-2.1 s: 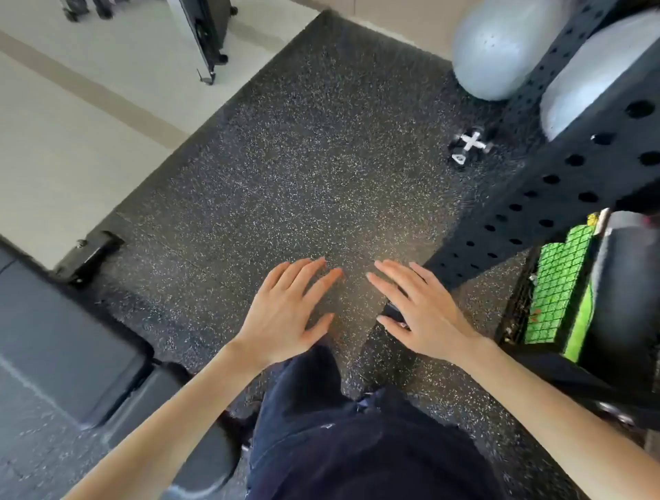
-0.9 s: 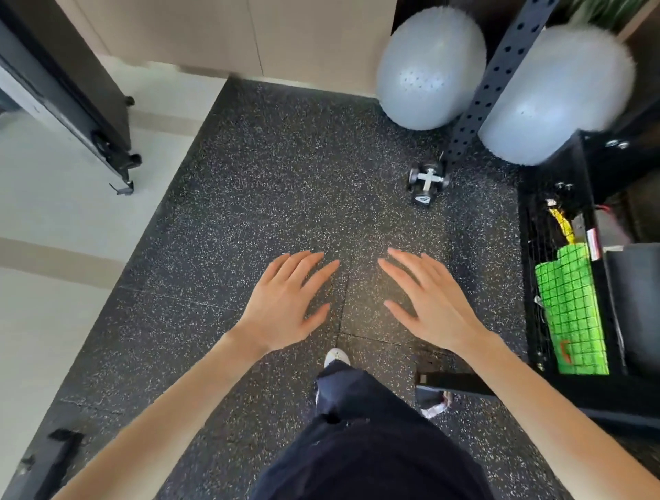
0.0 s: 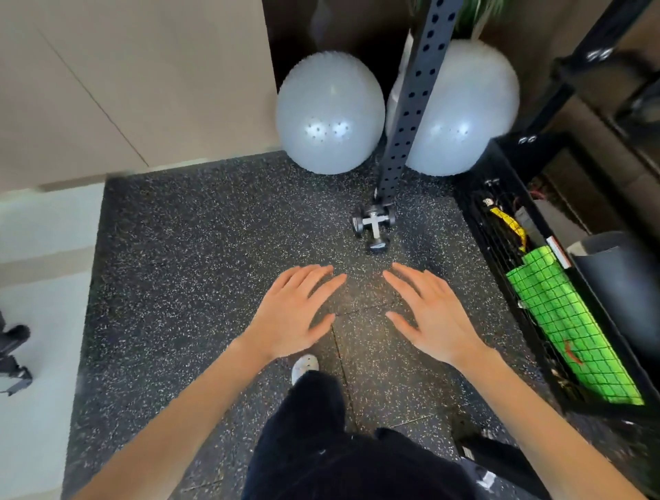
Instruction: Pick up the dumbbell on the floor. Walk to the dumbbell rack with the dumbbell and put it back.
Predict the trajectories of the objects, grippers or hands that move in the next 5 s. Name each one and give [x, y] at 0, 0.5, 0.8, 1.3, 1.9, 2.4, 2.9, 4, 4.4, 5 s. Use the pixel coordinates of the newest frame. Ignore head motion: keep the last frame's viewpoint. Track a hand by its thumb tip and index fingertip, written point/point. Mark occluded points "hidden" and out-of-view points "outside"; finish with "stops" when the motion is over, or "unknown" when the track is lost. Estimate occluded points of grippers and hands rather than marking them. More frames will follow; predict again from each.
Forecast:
black round dumbbell with chrome handle: [375, 227] [375, 227] [375, 227] [375, 227] [375, 227] [375, 227] [375, 228] [376, 209] [389, 157] [361, 155]
left hand: [334, 313]/[337, 279] [313, 188]/[322, 167] [332, 143]/[340, 130] [350, 91]/[359, 83] [350, 79]/[366, 79] [358, 168]/[367, 165] [358, 210]/[365, 205] [356, 174]/[363, 170] [365, 116]/[379, 111] [360, 105]/[379, 111]
right hand: [389, 309]/[388, 273] [359, 198]/[367, 175] [375, 151]/[382, 134] [390, 92]/[399, 82] [382, 89]/[396, 88] [372, 189]/[382, 184] [369, 220]/[379, 217] [367, 193]/[376, 194] [375, 134]/[388, 136] [360, 124]/[376, 133]

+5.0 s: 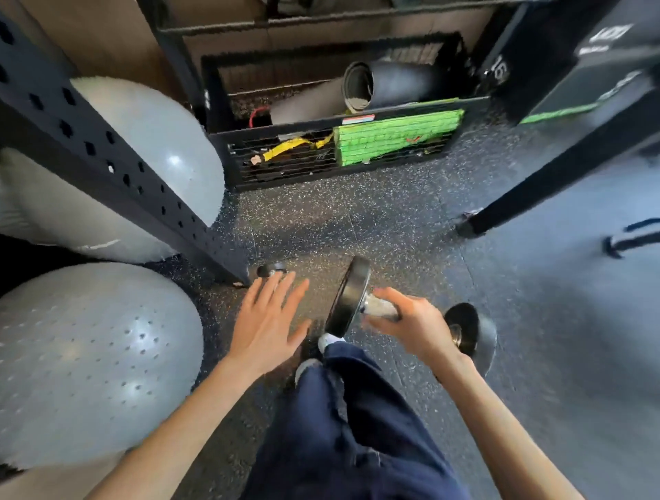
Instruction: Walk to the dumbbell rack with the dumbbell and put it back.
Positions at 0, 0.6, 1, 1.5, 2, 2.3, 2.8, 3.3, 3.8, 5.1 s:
black round dumbbell with chrome handle: [410, 320] [546, 445] outside outside outside outside outside outside outside outside
left hand: [307, 318]/[300, 286] [462, 345]/[469, 309] [643, 386]/[644, 346] outside outside outside outside outside outside outside
right hand: [364, 320]/[370, 295] [507, 404]/[523, 390] outside outside outside outside outside outside outside outside

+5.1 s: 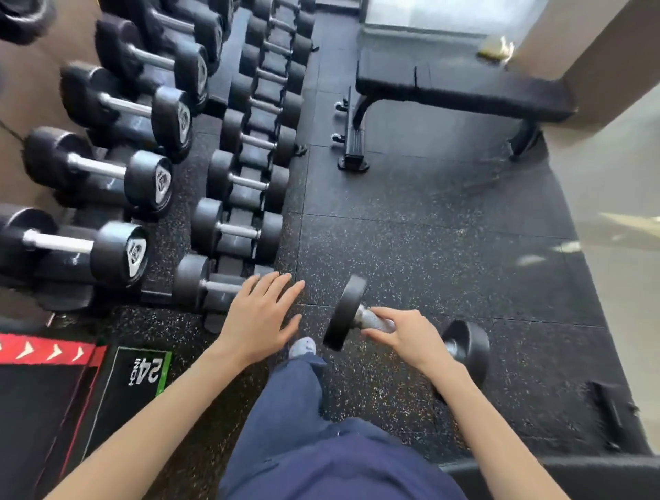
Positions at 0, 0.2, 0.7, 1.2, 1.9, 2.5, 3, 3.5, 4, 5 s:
black round dumbbell with chrome handle: [407, 335] [399, 256] [402, 155] [422, 46] outside outside outside outside outside outside
left hand: [297, 316]/[295, 288] [293, 244]/[293, 223] [319, 148]/[316, 137] [349, 61]/[342, 56] outside outside outside outside outside outside
right hand: [359, 330]/[367, 308] [355, 255]/[364, 238] [365, 165]/[371, 160] [390, 62]/[391, 62] outside outside outside outside outside outside

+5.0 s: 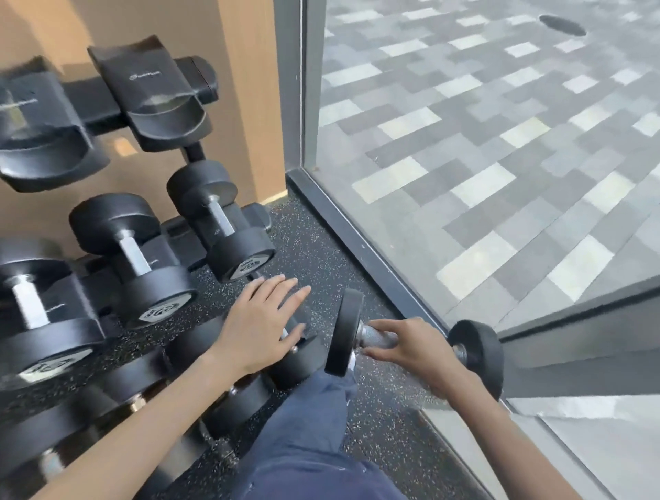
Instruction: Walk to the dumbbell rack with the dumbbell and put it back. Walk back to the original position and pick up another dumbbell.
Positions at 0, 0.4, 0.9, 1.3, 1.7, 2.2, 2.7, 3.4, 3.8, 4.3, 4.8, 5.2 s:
black round dumbbell with chrome handle: [415, 345] [383, 207] [301, 107] [237, 48] [123, 26] [26, 40] outside [30, 33] hidden hidden hidden hidden
left hand: [299, 323]/[299, 292] [292, 234]/[280, 218] [243, 172]/[217, 166] [225, 137]/[195, 144] [156, 122]/[130, 134] [124, 123]/[99, 141] [138, 126]/[118, 147] [247, 167]/[239, 192] [350, 234]/[349, 268] [380, 315]/[376, 356] outside outside
right hand: [358, 350]/[362, 324] [345, 232]/[339, 216] [280, 142]/[261, 136] [231, 95]/[205, 94] [128, 75]/[97, 78] [51, 97]/[21, 104] [22, 111]/outside [197, 158]/[165, 165] [290, 221]/[268, 240] [322, 308]/[305, 340] [238, 483]/outside outside

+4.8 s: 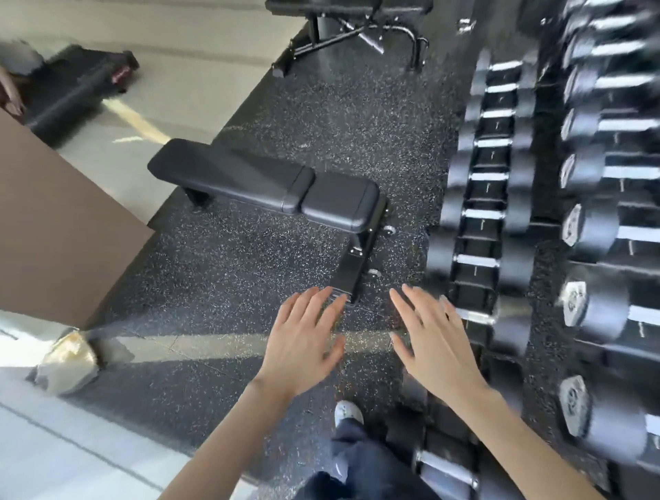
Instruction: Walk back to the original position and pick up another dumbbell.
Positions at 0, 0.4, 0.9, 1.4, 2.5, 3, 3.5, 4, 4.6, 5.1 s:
left hand: [343, 335]/[337, 302] [341, 244]/[338, 225] [353, 131]/[357, 124] [386, 85]/[387, 79] [433, 7]/[432, 7] outside outside outside outside outside
right hand: [395, 336]/[399, 293] [393, 263]/[401, 230] [398, 141]/[412, 118] [423, 84]/[429, 73] [465, 1]/outside outside outside outside outside outside

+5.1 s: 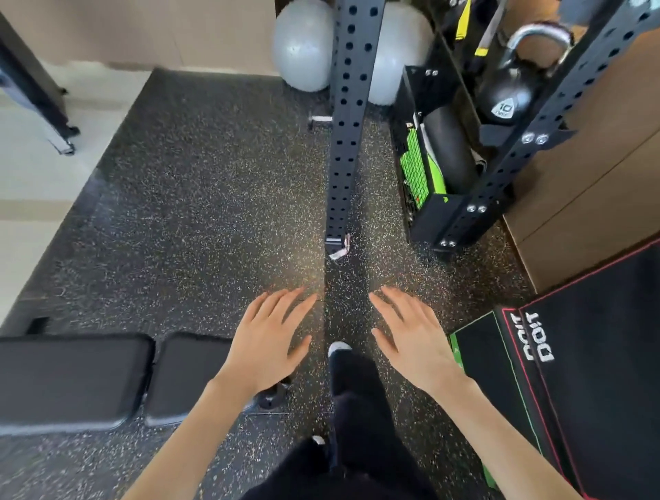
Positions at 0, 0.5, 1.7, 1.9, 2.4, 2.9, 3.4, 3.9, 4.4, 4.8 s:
left hand: [308, 334]/[308, 302] [307, 191]/[301, 179] [231, 69]/[232, 68] [241, 54]/[241, 54] [257, 4]/[258, 5] outside outside [295, 6]/[293, 2] [302, 93]/[301, 92] [303, 114]/[302, 113]
right hand: [377, 326]/[377, 298] [349, 175]/[345, 164] [274, 63]/[278, 56] [277, 53]/[281, 45] [284, 5]/outside outside outside [315, 3]/[315, 2] [314, 94]/[315, 95] [313, 115]/[318, 119]

